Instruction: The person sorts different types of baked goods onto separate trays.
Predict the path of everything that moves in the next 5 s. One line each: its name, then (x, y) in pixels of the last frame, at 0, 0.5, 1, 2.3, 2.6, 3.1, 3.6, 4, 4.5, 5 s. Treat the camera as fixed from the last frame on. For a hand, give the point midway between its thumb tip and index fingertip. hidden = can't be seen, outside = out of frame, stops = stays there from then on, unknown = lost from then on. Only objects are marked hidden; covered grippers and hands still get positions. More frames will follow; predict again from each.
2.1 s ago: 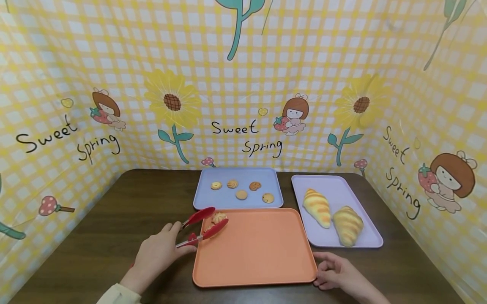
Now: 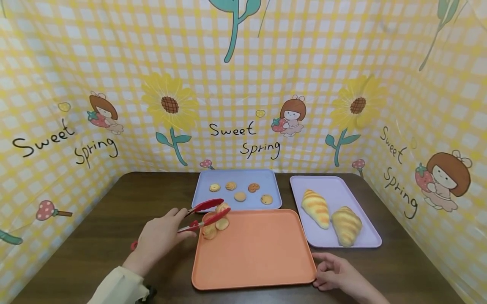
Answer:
red and steel tongs: (194, 219) (196, 211) (194, 207) (186, 202) (186, 202) (186, 207) (191, 233) (196, 236) stops
flower-shaped golden cookie: (222, 209) (223, 202) (221, 198) (206, 195) stops
left hand: (184, 223) (187, 215) (186, 210) (176, 207) (175, 206) (177, 215) (183, 240) (188, 240) stops

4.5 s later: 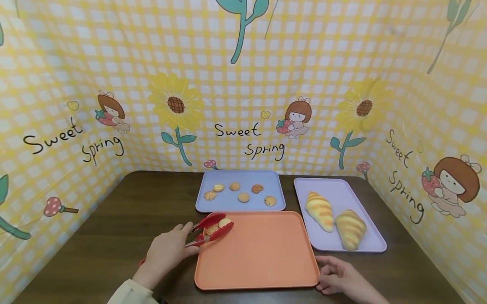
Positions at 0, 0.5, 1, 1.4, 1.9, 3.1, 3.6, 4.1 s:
red and steel tongs: (199, 234) (202, 233) (202, 224) (203, 217) (205, 210) (205, 205) (205, 206) (200, 209)
pale round cookie: (225, 223) (228, 224) (230, 213) (229, 206) (230, 199) stops
left hand: (190, 238) (192, 236) (193, 228) (193, 221) (195, 213) (198, 208) (196, 208) (190, 215)

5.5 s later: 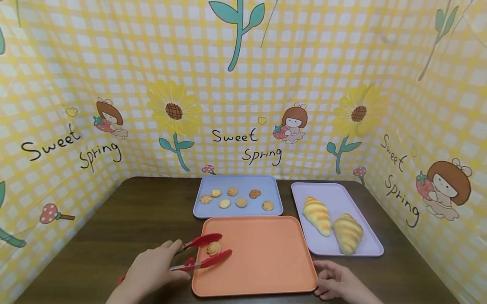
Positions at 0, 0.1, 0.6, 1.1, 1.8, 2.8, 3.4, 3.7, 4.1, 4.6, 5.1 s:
red and steel tongs: (188, 255) (186, 257) (183, 260) (194, 252) (203, 240) (214, 223) (217, 210) (221, 202) (224, 196) stops
swirled golden cookie: (214, 248) (214, 249) (215, 250) (227, 244) (234, 232) (242, 215) (242, 201) (245, 195) (244, 190) (244, 187) (243, 191)
left hand: (180, 262) (178, 265) (176, 263) (186, 256) (195, 244) (205, 229) (210, 212) (212, 206) (215, 200) (219, 195) (219, 196)

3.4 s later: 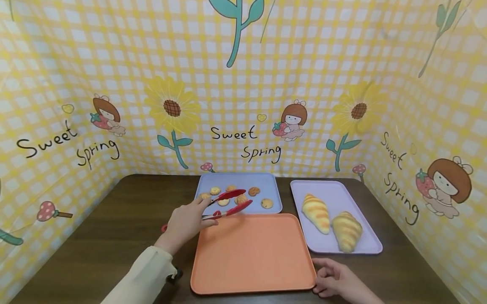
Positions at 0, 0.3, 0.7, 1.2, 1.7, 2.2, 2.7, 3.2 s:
red and steel tongs: (216, 209) (219, 200) (223, 194) (226, 190) (226, 192) (224, 191) (208, 204) hidden
swirled golden cookie: (240, 199) (244, 193) (243, 188) (243, 185) (242, 189) stops
left hand: (208, 210) (211, 204) (214, 197) (218, 193) (218, 194) (215, 195) (197, 207) unknown

